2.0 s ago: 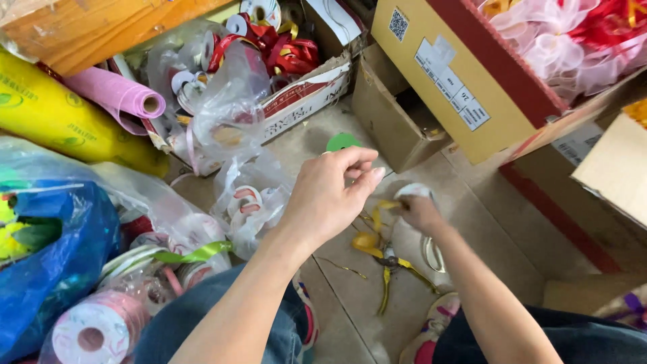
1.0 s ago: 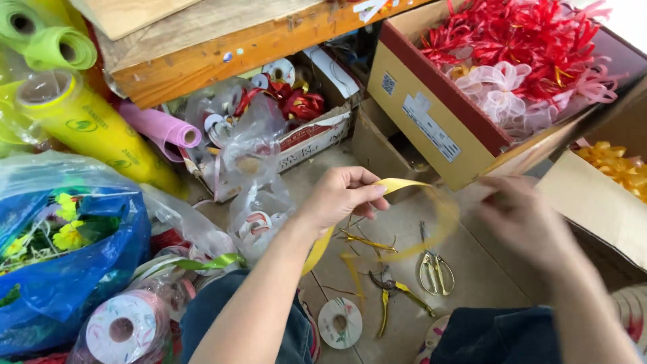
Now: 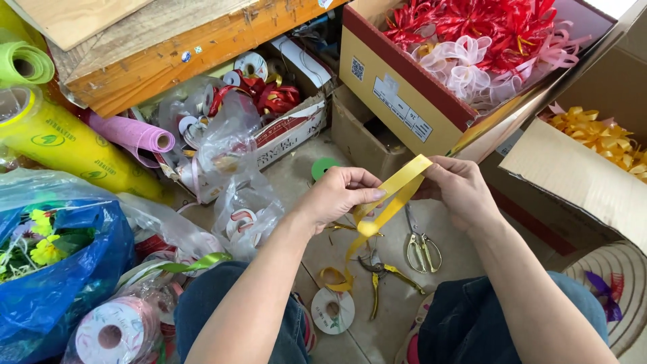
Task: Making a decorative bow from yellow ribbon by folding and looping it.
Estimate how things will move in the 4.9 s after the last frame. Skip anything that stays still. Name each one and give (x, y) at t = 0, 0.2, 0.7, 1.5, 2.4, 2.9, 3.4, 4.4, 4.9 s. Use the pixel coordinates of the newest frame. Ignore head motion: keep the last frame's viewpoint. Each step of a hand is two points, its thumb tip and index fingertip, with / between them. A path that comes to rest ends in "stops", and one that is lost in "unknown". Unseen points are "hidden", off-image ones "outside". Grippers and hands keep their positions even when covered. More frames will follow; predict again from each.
yellow satin ribbon: (396, 189) (397, 190) (388, 179) (329, 150) (373, 156) (395, 161) (379, 152) (383, 164) (377, 164)
thin metal wire: hidden hidden hidden hidden (391, 149) (393, 154) (395, 160) (396, 161) (387, 169)
left hand: (383, 197)/(382, 190) (383, 199)/(381, 191) (378, 195)/(378, 187) (331, 155)/(327, 154) (372, 162)/(363, 152) (393, 172)/(389, 171) (379, 159)/(376, 155) (377, 164)/(380, 156) (374, 161)/(373, 155)
right hand: (419, 163)/(408, 164) (420, 161)/(414, 147) (419, 154)/(413, 138) (389, 147)/(389, 146) (392, 160)/(385, 156) (400, 152)/(395, 149) (403, 158)/(400, 154) (380, 170)/(380, 164) (387, 169)/(385, 164)

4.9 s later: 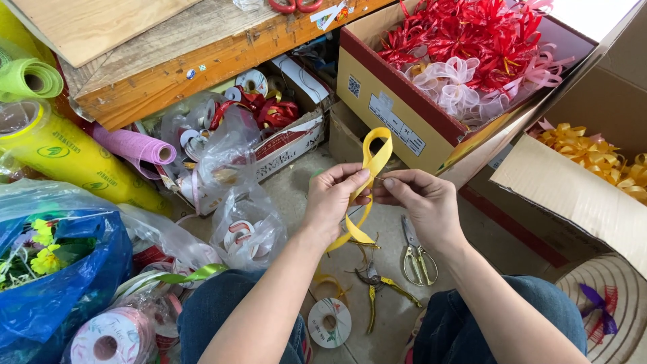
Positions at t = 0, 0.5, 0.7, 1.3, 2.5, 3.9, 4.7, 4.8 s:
yellow satin ribbon: (371, 174) (367, 176) (368, 175) (384, 175) (580, 152) (396, 260) (398, 207) (398, 208)
left hand: (368, 171)/(367, 166) (368, 172)/(363, 159) (369, 174)/(362, 160) (380, 183)/(363, 163) (355, 204)/(355, 210) (400, 223)/(407, 239) (373, 200)/(360, 186) (377, 205)/(370, 188)
right hand: (379, 178)/(378, 174) (387, 177)/(384, 173) (389, 176)/(386, 174) (387, 176)/(381, 176) (601, 138)/(605, 136) (366, 283)/(362, 277) (402, 197)/(398, 196) (402, 197)/(397, 196)

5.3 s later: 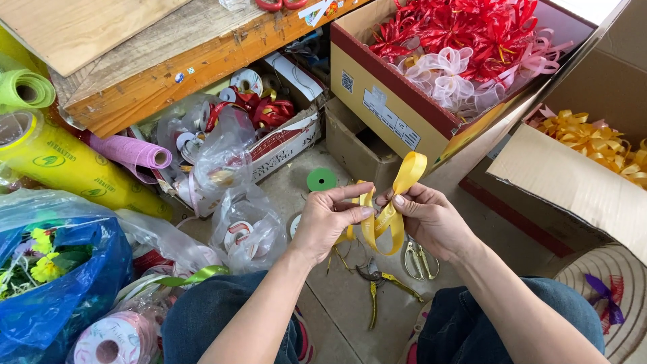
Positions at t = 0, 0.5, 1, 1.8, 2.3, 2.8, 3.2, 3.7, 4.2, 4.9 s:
yellow satin ribbon: (389, 209) (388, 210) (388, 211) (385, 207) (401, 213) (402, 204) (396, 201) stops
left hand: (374, 214)/(366, 185) (375, 211)/(367, 183) (382, 214)/(373, 183) (373, 219)/(378, 186) (367, 219)/(366, 179) (368, 203)/(370, 198) (365, 207)/(357, 190) (369, 216)/(377, 195) (380, 213)/(377, 186) (379, 218)/(365, 169)
right hand: (394, 197)/(389, 195) (394, 197)/(389, 196) (393, 197)/(387, 197) (372, 209)/(375, 205) (388, 208)/(390, 205) (394, 211)/(388, 204) (392, 206)/(386, 198) (386, 211)/(382, 196) (385, 201)/(382, 192) (383, 201)/(381, 196)

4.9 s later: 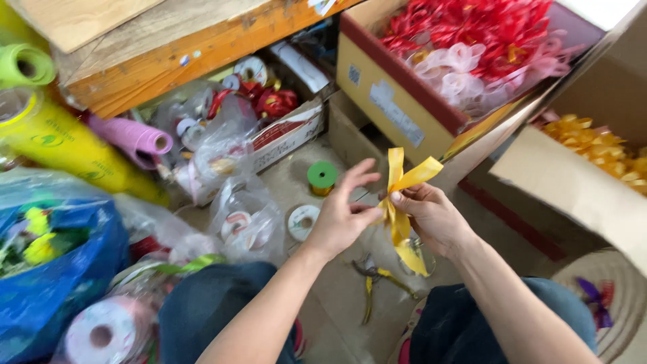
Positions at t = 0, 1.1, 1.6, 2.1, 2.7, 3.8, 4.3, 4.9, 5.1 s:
yellow satin ribbon: (400, 200) (416, 167) (404, 212) (395, 246) (399, 203) (397, 203) (392, 206) (398, 205) (413, 200)
left hand: (383, 212)/(372, 162) (413, 98)/(405, 111) unknown

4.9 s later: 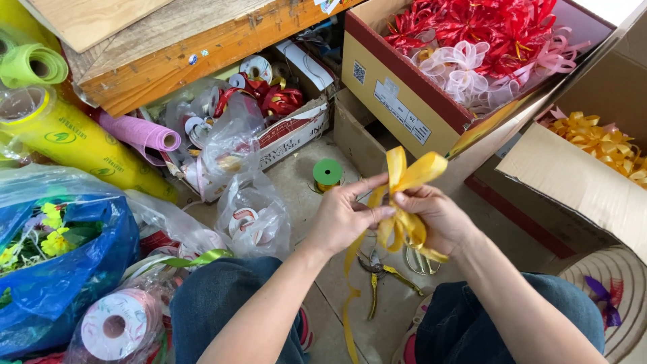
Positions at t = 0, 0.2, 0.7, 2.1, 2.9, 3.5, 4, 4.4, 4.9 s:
yellow satin ribbon: (402, 197) (417, 192) (415, 192) (406, 193) (397, 202) (520, 125) (401, 256) (402, 241) (391, 199)
left hand: (397, 215)/(390, 174) (381, 206)/(377, 180) (386, 198)/(384, 186) (389, 205)/(386, 177) (386, 215)/(385, 180) (394, 221)/(391, 228) (382, 104)/(385, 106) (398, 209)/(404, 241) (367, 174)/(361, 170)
right hand: (393, 199)/(386, 190) (411, 189)/(406, 187) (416, 195)/(405, 183) (400, 196)/(394, 180) (382, 206)/(380, 197) (517, 126)/(532, 111) (403, 270)/(389, 274) (385, 293)/(365, 287) (391, 207)/(385, 201)

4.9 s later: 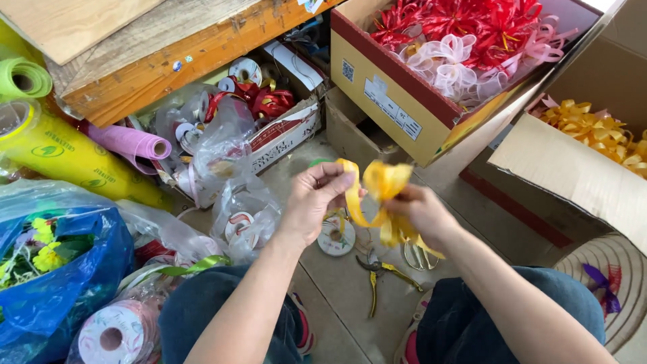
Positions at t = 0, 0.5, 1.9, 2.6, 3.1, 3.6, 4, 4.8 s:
yellow satin ribbon: (384, 197) (398, 191) (389, 189) (407, 188) (404, 194) (400, 193) stops
left hand: (359, 174)/(353, 170) (367, 201)/(366, 176) (368, 203)/(374, 175) (368, 200)/(362, 173) (371, 191)/(367, 174) (367, 204)/(374, 175) (369, 204)/(377, 176) (373, 204)/(373, 172)
right hand: (386, 205)/(379, 199) (390, 190)/(383, 179) (380, 194)/(378, 180) (395, 190)/(390, 189) (398, 199)/(391, 183) (397, 197)/(388, 177) (390, 201)/(386, 183) (389, 192)/(383, 174)

